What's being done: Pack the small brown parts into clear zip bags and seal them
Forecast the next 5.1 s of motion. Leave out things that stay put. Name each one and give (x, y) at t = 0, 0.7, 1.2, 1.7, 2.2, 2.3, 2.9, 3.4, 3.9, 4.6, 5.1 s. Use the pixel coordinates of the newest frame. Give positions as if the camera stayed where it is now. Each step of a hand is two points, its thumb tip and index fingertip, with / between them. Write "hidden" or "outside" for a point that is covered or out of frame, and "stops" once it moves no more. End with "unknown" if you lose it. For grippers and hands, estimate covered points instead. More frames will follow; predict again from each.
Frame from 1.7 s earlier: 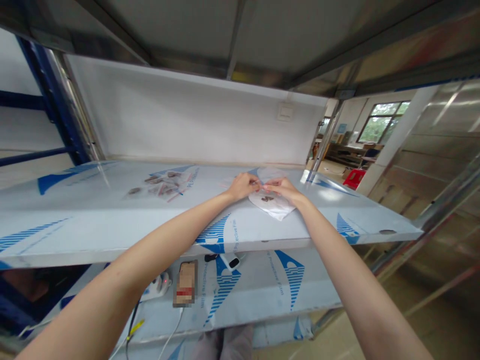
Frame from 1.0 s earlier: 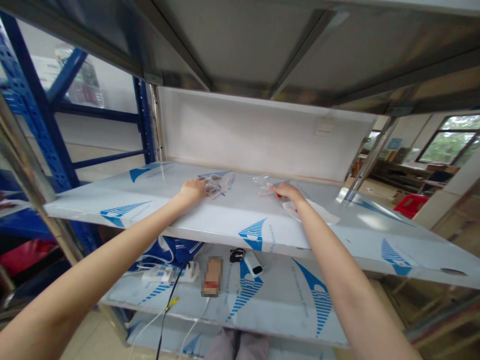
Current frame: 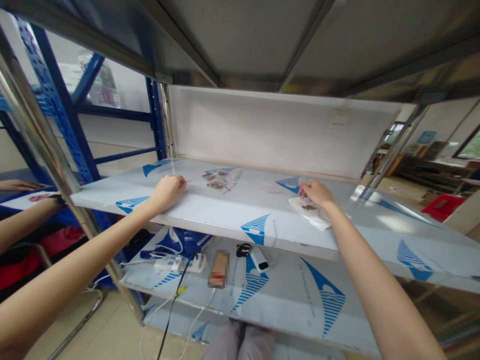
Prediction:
clear zip bag for brown parts: (182, 183) (290, 178) (282, 180) (290, 189) (289, 189) (289, 190) (289, 187) (292, 187) (293, 184) (299, 191) (305, 194)
left hand: (184, 184)/(184, 191) (288, 170)/(285, 181) (285, 180)/(283, 182) (294, 191)/(284, 193) (291, 187)/(286, 195) (290, 186)/(286, 193) (288, 185)/(287, 189) (287, 185)/(287, 189) (292, 182)/(290, 178) (292, 191)/(293, 189) (293, 191)/(295, 189)
right hand: (299, 184)/(299, 195) (292, 178)/(292, 178) (295, 179)/(297, 170) (289, 184)/(287, 187) (294, 187)/(289, 190) (294, 187)/(290, 192) (289, 183)/(290, 191) (296, 188)/(297, 193) (303, 188)/(293, 180) (310, 199)/(303, 187) (318, 198)/(311, 197)

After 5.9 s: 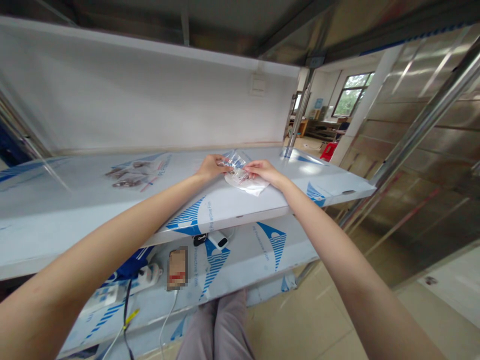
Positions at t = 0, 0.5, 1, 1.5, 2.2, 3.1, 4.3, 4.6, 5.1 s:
clear zip bag for brown parts: (235, 165) (237, 163) (238, 163) (240, 163) (239, 160) (242, 166) (243, 159) stops
left hand: (232, 169)/(230, 163) (236, 166)/(233, 160) (233, 168)/(233, 163) (235, 168)/(234, 163) (239, 171)/(237, 171) (241, 170)/(239, 167) stops

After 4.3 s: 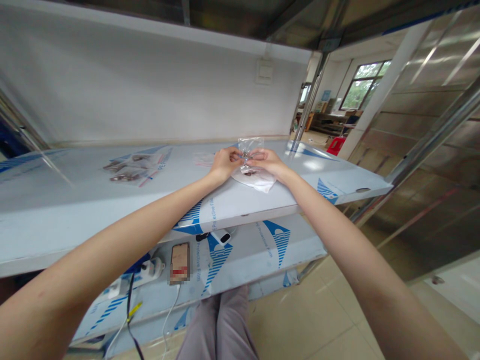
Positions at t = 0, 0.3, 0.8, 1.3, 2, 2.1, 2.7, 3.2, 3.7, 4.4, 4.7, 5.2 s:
left hand: (242, 161)/(243, 157) (244, 161)/(245, 157) (243, 161)/(244, 158) (244, 161)/(244, 158) (243, 166)/(242, 167) (242, 166)/(241, 167) (244, 166)/(244, 165) (244, 166)/(243, 166) (245, 163)/(244, 164) (246, 166)/(245, 165) (245, 166)/(244, 165) (246, 159)/(246, 161)

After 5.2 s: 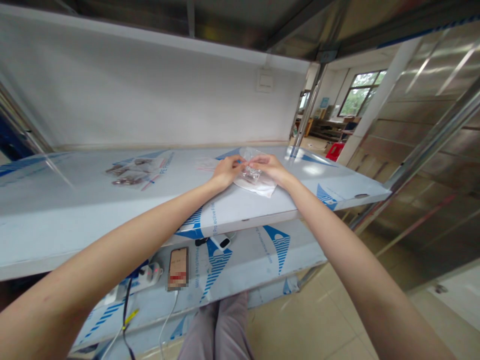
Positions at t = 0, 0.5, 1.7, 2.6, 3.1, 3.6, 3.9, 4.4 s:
left hand: (247, 164)/(247, 166) (244, 160)/(245, 161) (244, 167)/(243, 162) (239, 168)/(241, 168) (244, 169)/(244, 170) (237, 167)/(240, 167) (242, 172)/(242, 171) (242, 173)/(244, 173)

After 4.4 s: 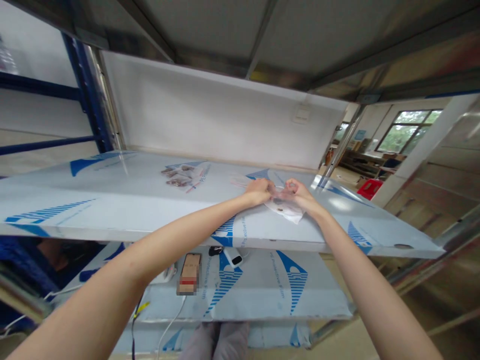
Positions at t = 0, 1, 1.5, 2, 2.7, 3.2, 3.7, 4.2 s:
clear zip bag for brown parts: (278, 188) (236, 178) (231, 181) hidden hidden hidden hidden hidden
clear zip bag with brown parts: hidden hidden hidden (229, 161) (257, 179) (262, 182) (263, 176) (263, 172)
left hand: (272, 194)/(274, 194) (194, 191)/(191, 186) unknown
right hand: (278, 195)/(286, 188) (237, 165)/(247, 157) (239, 175)/(233, 175) (239, 164)/(234, 171) (256, 174)/(254, 177) (261, 178)/(260, 182) (262, 175)/(259, 174) (266, 173)/(263, 169)

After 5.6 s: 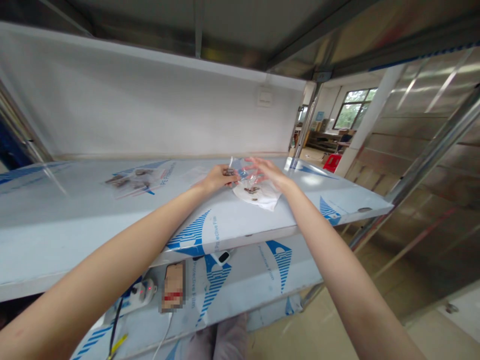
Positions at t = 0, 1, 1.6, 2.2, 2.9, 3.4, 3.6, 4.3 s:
clear zip bag with brown parts: (240, 172) (241, 168) (242, 167) (244, 166) (244, 170) stops
left hand: (240, 177)/(240, 178) (241, 176)/(235, 163) (242, 174)/(233, 160) (241, 176)/(241, 178) (242, 178)/(241, 182) stops
right hand: (250, 162)/(245, 164) (243, 176)/(243, 175) (243, 178)/(242, 175) (243, 176)/(241, 173) (242, 176)/(240, 173) (242, 175)/(241, 172) (242, 174)/(242, 173) (242, 177)/(242, 177)

